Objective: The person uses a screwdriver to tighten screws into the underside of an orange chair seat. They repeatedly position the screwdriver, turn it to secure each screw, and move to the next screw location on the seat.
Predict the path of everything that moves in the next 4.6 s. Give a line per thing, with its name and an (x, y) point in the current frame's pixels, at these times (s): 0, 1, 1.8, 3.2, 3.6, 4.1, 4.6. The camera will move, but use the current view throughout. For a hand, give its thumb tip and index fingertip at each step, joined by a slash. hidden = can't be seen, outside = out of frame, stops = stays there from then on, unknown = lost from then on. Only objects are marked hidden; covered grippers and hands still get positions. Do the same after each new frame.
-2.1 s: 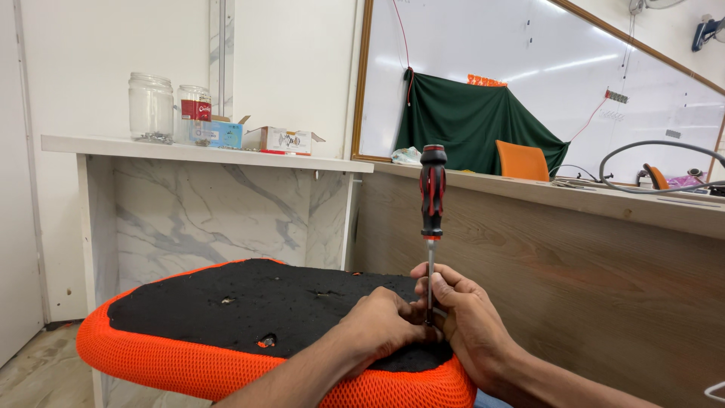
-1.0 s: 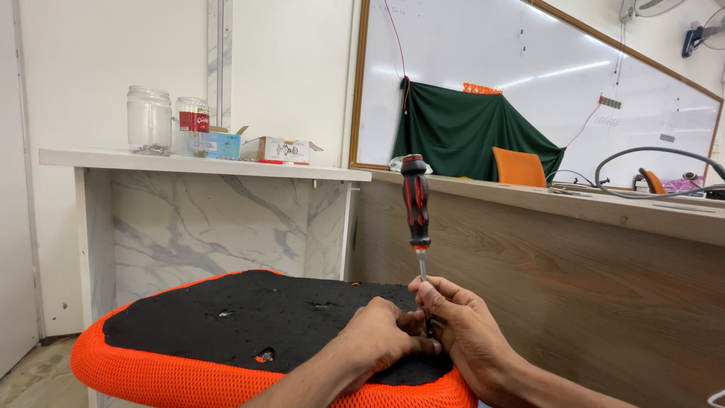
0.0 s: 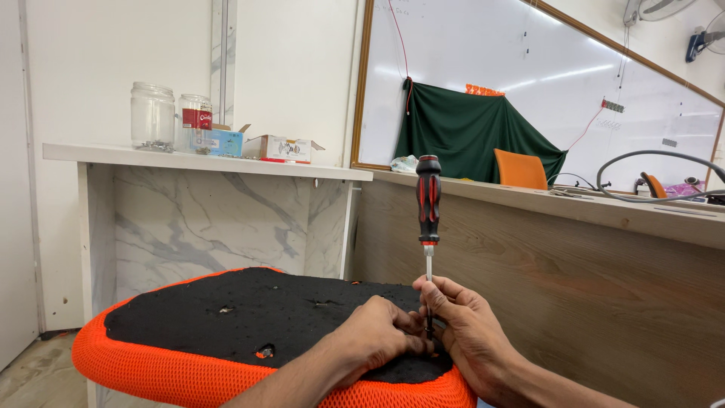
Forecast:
red and black screwdriver: (429, 239) (417, 252) (356, 332) stops
left hand: (429, 352)/(424, 338) (438, 351)/(426, 342) (402, 333)/(382, 333) stops
right hand: (428, 284)/(417, 289) (430, 293)/(418, 303) (419, 300)/(412, 325) (420, 349)/(417, 337) (432, 345)/(413, 335) (436, 348)/(405, 320) (421, 345)/(409, 320)

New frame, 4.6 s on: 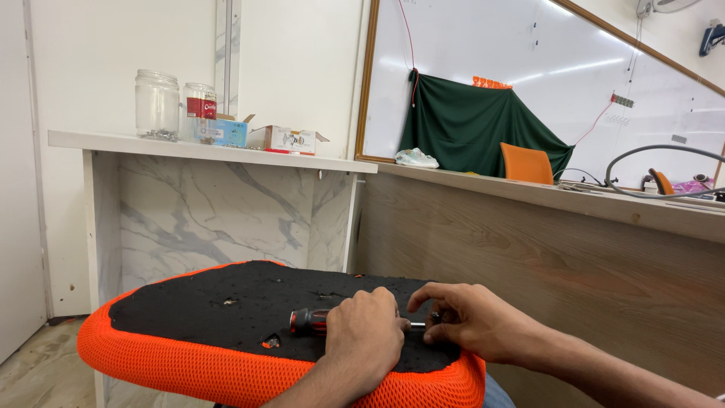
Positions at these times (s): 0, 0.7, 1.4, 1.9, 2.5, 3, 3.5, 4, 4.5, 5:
red and black screwdriver: (361, 324) (362, 324) (362, 324) (362, 322) (362, 323) (362, 322) (362, 323) (362, 322) (370, 320) (383, 310)
black screw: (436, 323) (437, 320) (436, 319) (435, 318) (436, 318) (435, 317) (436, 316) (429, 301) (416, 304) hidden
left hand: (406, 326)/(386, 328) (408, 325)/(386, 330) (408, 324)/(387, 329) (408, 328)/(384, 333) (408, 327)/(387, 334) (408, 327)/(384, 334) (409, 327)/(385, 332) (405, 327)/(384, 327) (409, 313)/(407, 303) (389, 311)/(395, 283)
right hand: (425, 338)/(412, 313) (426, 337)/(421, 319) (433, 338)/(412, 312) (428, 336)/(414, 322) (424, 338)/(419, 321) (425, 334)/(415, 317) (428, 336)/(412, 313) (420, 310)/(415, 294) (416, 308)/(406, 306) (410, 328)/(401, 323)

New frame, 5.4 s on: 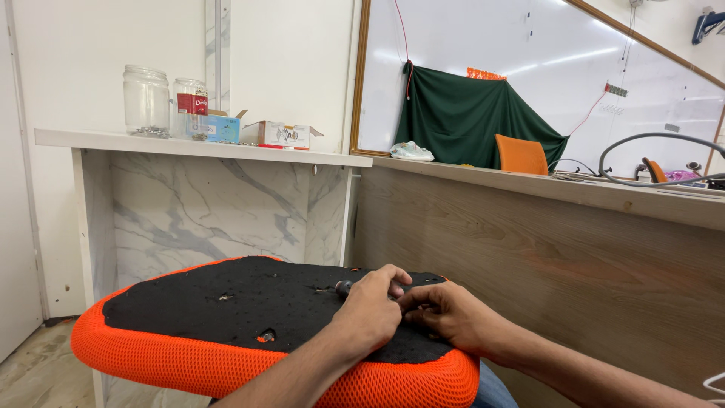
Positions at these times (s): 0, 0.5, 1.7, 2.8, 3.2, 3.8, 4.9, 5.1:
red and black screwdriver: (382, 304) (379, 307) (379, 307) (379, 307) (373, 313) (368, 309) stops
black screw: hidden hidden (393, 306) (358, 265) (377, 304) (368, 298) stops
black screw: hidden hidden (397, 318) (401, 316) (410, 318) (428, 324) stops
left hand: (391, 311)/(404, 283) (391, 330)/(396, 258) (381, 316)/(391, 297) (349, 259)/(341, 274) (373, 294)/(356, 302) (363, 287)/(347, 302) stops
right hand: (409, 320)/(398, 319) (404, 318)/(393, 300) (402, 318)/(401, 317) (406, 322)/(400, 315) (417, 323)/(404, 310) (431, 323)/(420, 320) (419, 334)/(432, 332) (419, 333)/(424, 337)

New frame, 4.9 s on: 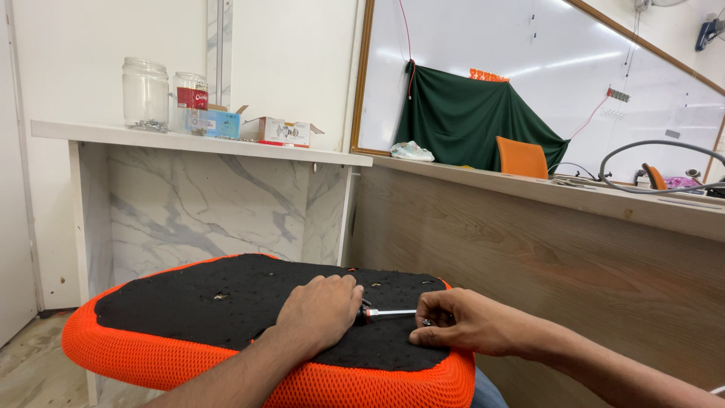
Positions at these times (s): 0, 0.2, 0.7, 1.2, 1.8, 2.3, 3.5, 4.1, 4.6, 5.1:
red and black screwdriver: (365, 314) (364, 313) (364, 313) (364, 313) (364, 312) (366, 314) (446, 249) (438, 236) stops
left hand: (360, 290)/(342, 307) (359, 291)/(342, 308) (359, 289)/(343, 304) (359, 290)/(342, 309) (360, 288)/(343, 303) (366, 286)/(351, 306) (369, 272)/(375, 289) (397, 276)/(405, 299) (405, 283)/(412, 307) (412, 287)/(420, 309)
right hand: (416, 339)/(429, 337) (416, 337)/(421, 341) (416, 339)/(427, 341) (420, 329)/(424, 326) (416, 325)/(422, 324) (411, 322)/(399, 313) (437, 274)/(431, 269) stops

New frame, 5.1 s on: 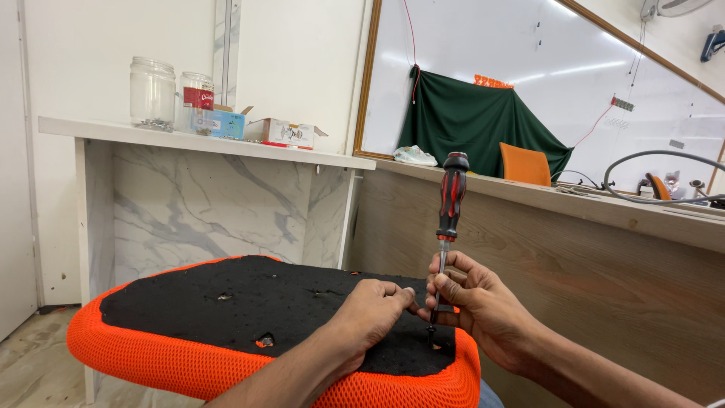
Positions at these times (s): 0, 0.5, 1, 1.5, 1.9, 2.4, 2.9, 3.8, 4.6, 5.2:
red and black screwdriver: (445, 238) (437, 240) (430, 241) (442, 241) (436, 242) (444, 243) (436, 243) stops
left hand: (413, 293)/(421, 314) (418, 298)/(414, 302) (440, 325)/(434, 322) (439, 327)/(435, 322) (439, 332)/(434, 328) (440, 332)/(433, 326) (442, 333)/(436, 325) (440, 336)/(428, 330) stops
right hand: (437, 275)/(430, 273) (431, 282)/(424, 277) (434, 275)/(421, 275) (441, 269)/(427, 276) (436, 274)/(422, 277) (431, 272)/(427, 280) (436, 272)/(425, 282) (435, 278)/(424, 283) stops

